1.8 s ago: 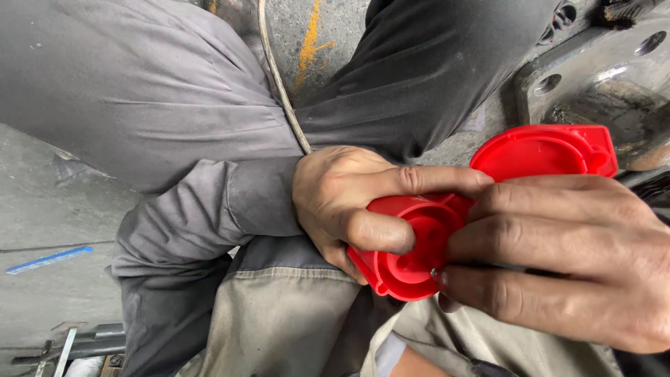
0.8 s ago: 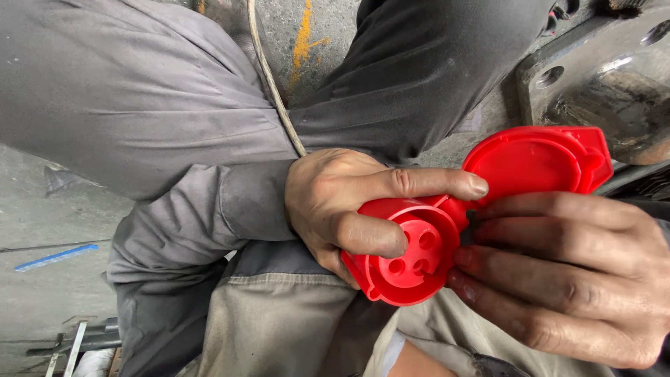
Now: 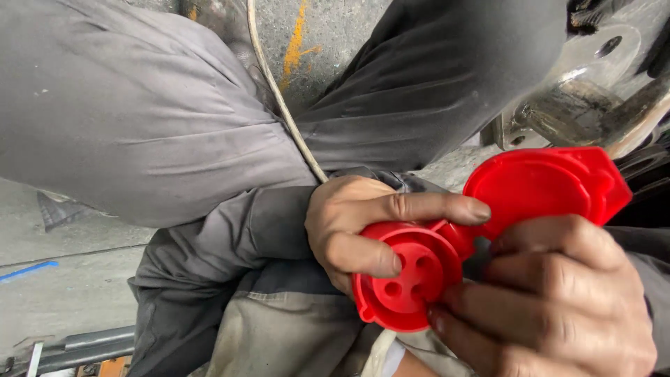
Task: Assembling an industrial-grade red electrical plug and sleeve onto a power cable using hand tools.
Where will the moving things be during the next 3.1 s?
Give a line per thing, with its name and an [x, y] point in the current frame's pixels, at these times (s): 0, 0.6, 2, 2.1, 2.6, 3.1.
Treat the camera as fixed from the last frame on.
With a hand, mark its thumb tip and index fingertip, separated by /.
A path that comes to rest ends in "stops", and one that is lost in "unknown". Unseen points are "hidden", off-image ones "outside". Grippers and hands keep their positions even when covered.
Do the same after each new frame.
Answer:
red industrial socket with hinged lid and white sleeve: [410, 267] [445, 293] [409, 264] [438, 262] [513, 298] [480, 308]
grey power cable: [274, 92] [271, 115] outside outside outside outside
cordless drill: hidden outside outside outside [507, 6] [626, 156]
left hand: [437, 295]/[409, 260] [423, 320]/[398, 320] [440, 254]/[420, 285] [456, 261]/[455, 304] [488, 261]/[562, 332] [433, 332]/outside
right hand: [468, 321]/[443, 310] [438, 290]/[508, 263] [547, 81]/[578, 67] [512, 64]/[557, 41] [502, 37]/[553, 9] [612, 153]/outside

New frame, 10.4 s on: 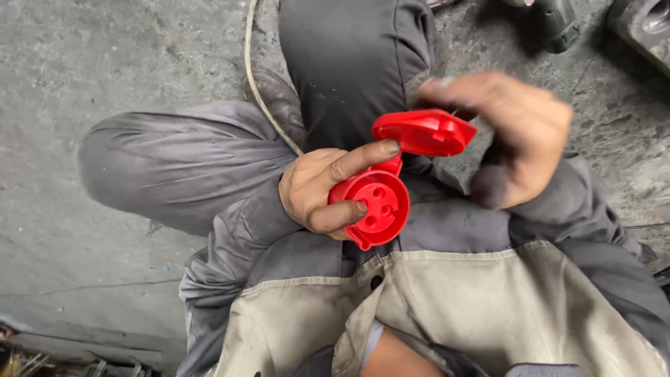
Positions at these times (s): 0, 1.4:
red industrial socket with hinged lid and white sleeve: [372, 202] [362, 225]
grey power cable: [251, 82] [270, 126]
left hand: [374, 233]/[357, 198] [356, 197]/[383, 175]
right hand: [507, 90]/[506, 38] [471, 130]/[452, 121]

